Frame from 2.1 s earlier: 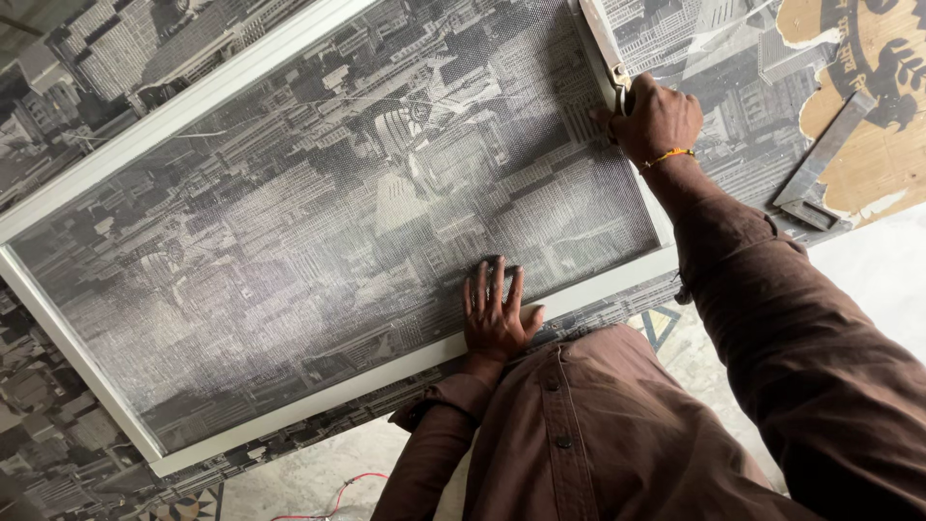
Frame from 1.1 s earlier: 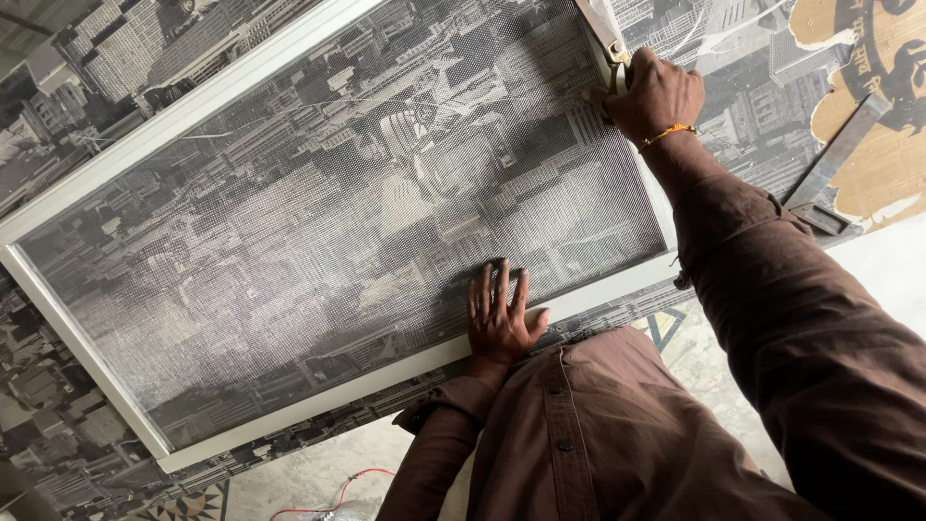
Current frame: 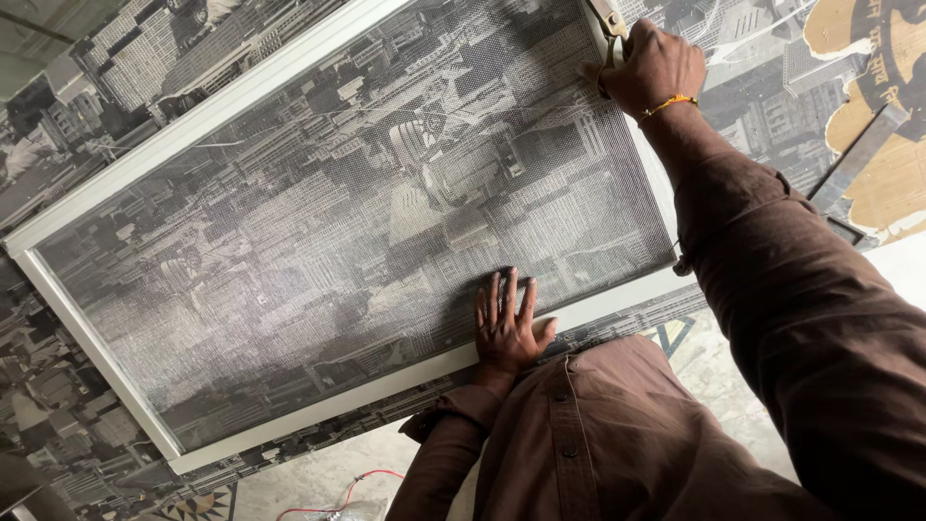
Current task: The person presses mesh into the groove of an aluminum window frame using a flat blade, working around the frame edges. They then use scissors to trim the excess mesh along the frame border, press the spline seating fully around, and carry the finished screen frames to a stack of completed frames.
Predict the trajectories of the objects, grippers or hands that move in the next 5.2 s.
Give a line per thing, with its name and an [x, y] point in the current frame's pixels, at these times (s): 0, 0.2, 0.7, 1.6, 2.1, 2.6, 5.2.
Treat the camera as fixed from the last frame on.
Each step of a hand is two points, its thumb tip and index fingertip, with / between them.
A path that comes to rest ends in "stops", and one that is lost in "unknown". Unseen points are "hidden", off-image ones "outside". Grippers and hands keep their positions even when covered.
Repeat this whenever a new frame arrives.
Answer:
large brass-handled scissors: [612, 22] [613, 21] [614, 21] [602, 4] outside outside hidden
right hand: [581, 75]/[635, 57] [580, 73]/[629, 61] [582, 73]/[634, 57] [569, 47]/[620, 39] [568, 34]/[615, 7] [570, 27]/[617, 4] outside

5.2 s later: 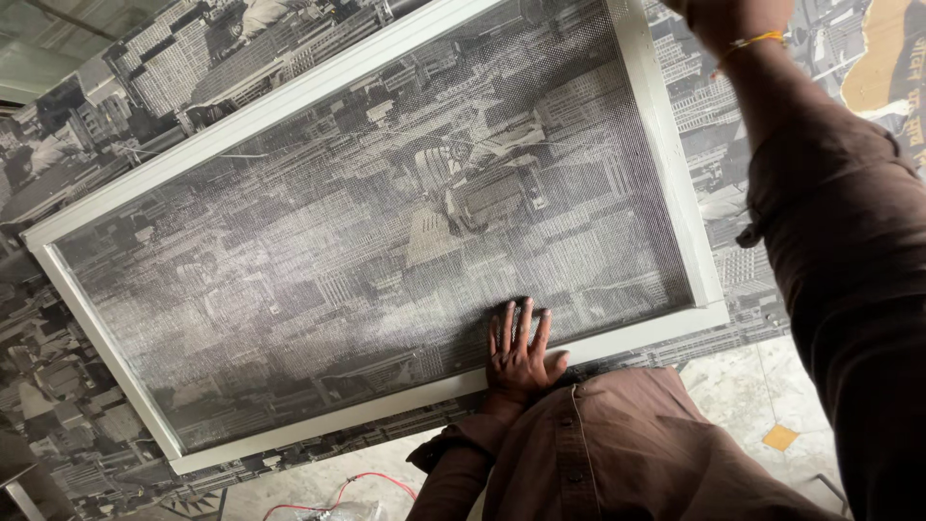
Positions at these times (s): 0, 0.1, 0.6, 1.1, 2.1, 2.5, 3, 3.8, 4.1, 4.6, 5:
white aluminum frame with mesh screen: [379, 232] [379, 232] [379, 232] [379, 232] [348, 286] [375, 315] [548, 348] [764, 381] [645, 325] [465, 287] [461, 310]
large brass-handled scissors: hidden [722, 11] [716, 28] [923, 96] [844, 232] stops
left hand: [566, 351]/[546, 309] [566, 351]/[546, 309] [565, 351]/[544, 309] [566, 352]/[544, 309] [434, 436]/[394, 432] [423, 448]/[406, 428] [488, 449]/[458, 421] [601, 491]/[589, 460] outside/[563, 518] [353, 483]/[352, 463] [323, 463]/[322, 442]
right hand: [653, 7]/[684, 0] [682, 25]/[706, 19] [720, 48]/[734, 43] [900, 113]/[891, 120] [705, 291]/[717, 296] [748, 393]/[743, 397] outside outside outside [601, 495]/[588, 480] [583, 520]/[576, 520]

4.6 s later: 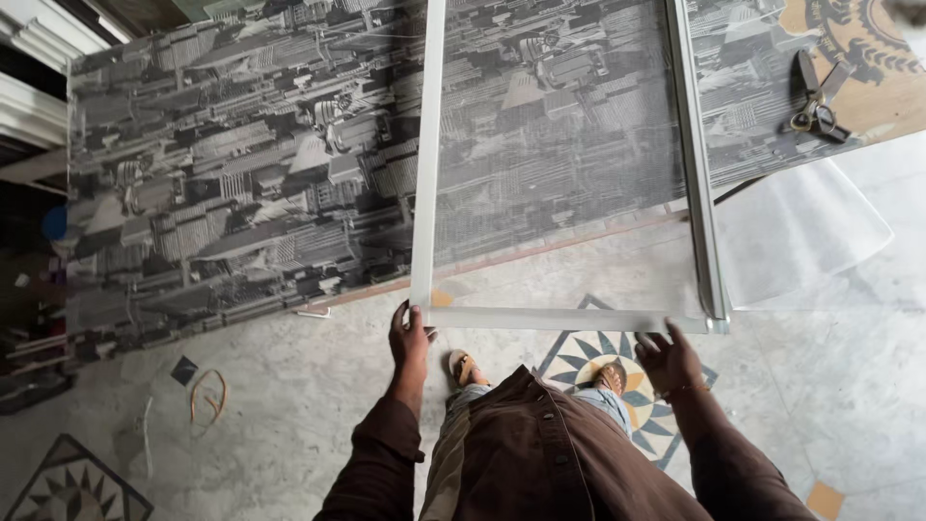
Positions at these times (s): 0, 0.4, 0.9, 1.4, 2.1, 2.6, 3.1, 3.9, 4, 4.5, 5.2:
white aluminum frame with mesh screen: [557, 109] [551, 114] [554, 92] [520, 124] [480, 171] [489, 179] [498, 180] [507, 157] [510, 156] [515, 142] [516, 141]
left hand: [415, 305]/[413, 299] [386, 289]/[384, 280] [352, 223]/[348, 220] [340, 206]/[332, 196] [351, 202]/[354, 198] [362, 200]/[362, 201] [368, 202]/[363, 183] [379, 234]/[380, 209] [378, 237]/[381, 209] [393, 218]/[393, 215] [412, 237]/[420, 224]
right hand: [668, 317]/[652, 317] [653, 338]/[645, 346] [594, 338]/[587, 340] [576, 322]/[569, 324] [357, 214]/[363, 196] [369, 208]/[375, 210] [372, 206]/[381, 212] [393, 216]/[395, 219] [398, 219]/[401, 226] [407, 227]/[405, 222] [431, 238]/[434, 238]

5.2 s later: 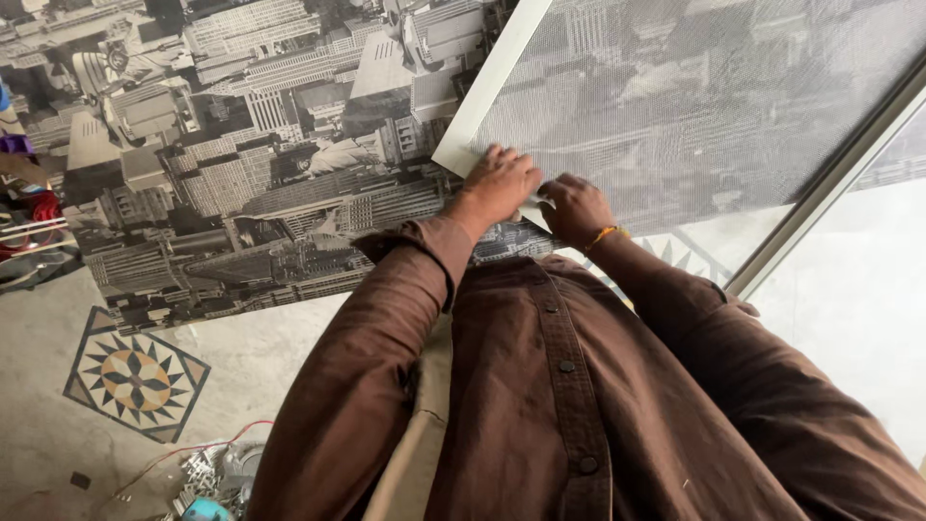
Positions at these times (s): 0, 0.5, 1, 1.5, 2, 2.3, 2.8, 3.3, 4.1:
white aluminum frame with mesh screen: [694, 80] [708, 77] [705, 101] [671, 97] [676, 102] [674, 101] [663, 102] [653, 105] [643, 123]
left hand: [514, 193]/[525, 176] [531, 219]/[544, 188] [549, 230]/[562, 202] [538, 212]/[549, 189] [547, 241]/[565, 199] [549, 229]/[565, 200] [549, 243]/[562, 205] [549, 243]/[562, 203] [627, 258]/[635, 254]
right hand: [544, 203]/[545, 200] [560, 221]/[561, 206] [572, 235]/[576, 219] [561, 207]/[560, 203] [575, 216]/[576, 214] [589, 226]/[586, 223] [601, 235]/[593, 233] [620, 250]/[612, 242] [653, 284]/[653, 278]

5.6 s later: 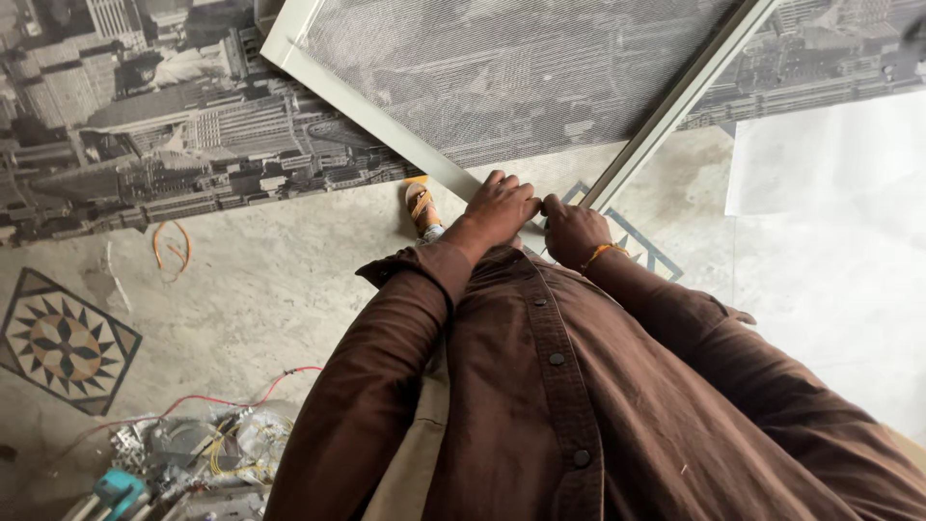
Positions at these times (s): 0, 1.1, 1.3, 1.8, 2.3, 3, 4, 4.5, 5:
white aluminum frame with mesh screen: [514, 36] outside outside stops
steel try square with flat blade: hidden outside outside outside [807, 41] [398, 196] outside outside outside
left hand: [525, 215]/[527, 206] [513, 252]/[527, 210] [510, 276]/[485, 231] [473, 363]/[422, 358] [496, 268]/[473, 244] [421, 226]/[407, 188] outside [364, 1]/outside outside
right hand: [551, 224]/[551, 212] [713, 172]/[739, 142] outside outside unknown

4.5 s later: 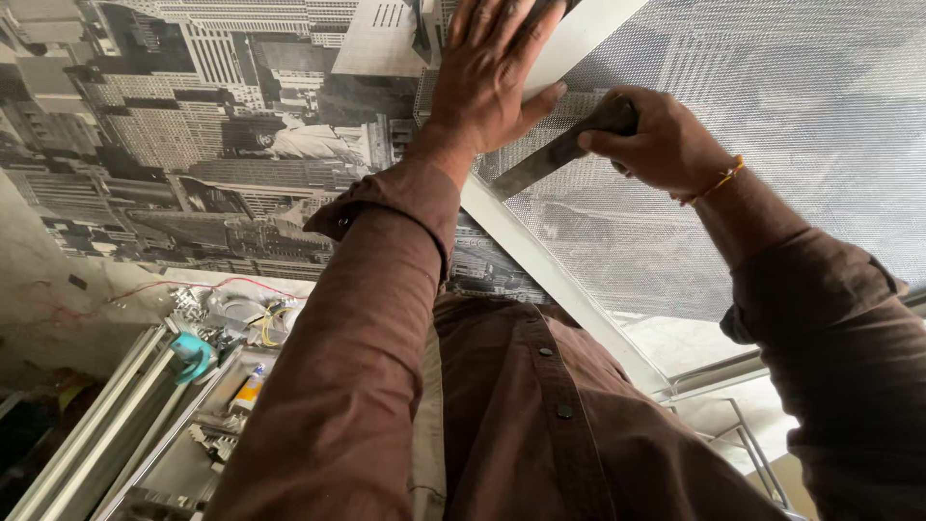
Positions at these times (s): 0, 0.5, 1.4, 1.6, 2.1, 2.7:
steel try square with flat blade: [556, 153] [539, 155] [562, 212] [561, 219] [549, 220] [589, 217]
right hand: [585, 142]/[595, 138] [566, 148]/[574, 144] [569, 205]/[585, 195] [568, 214]/[584, 203] [553, 210]/[569, 200] [607, 201]/[617, 204]

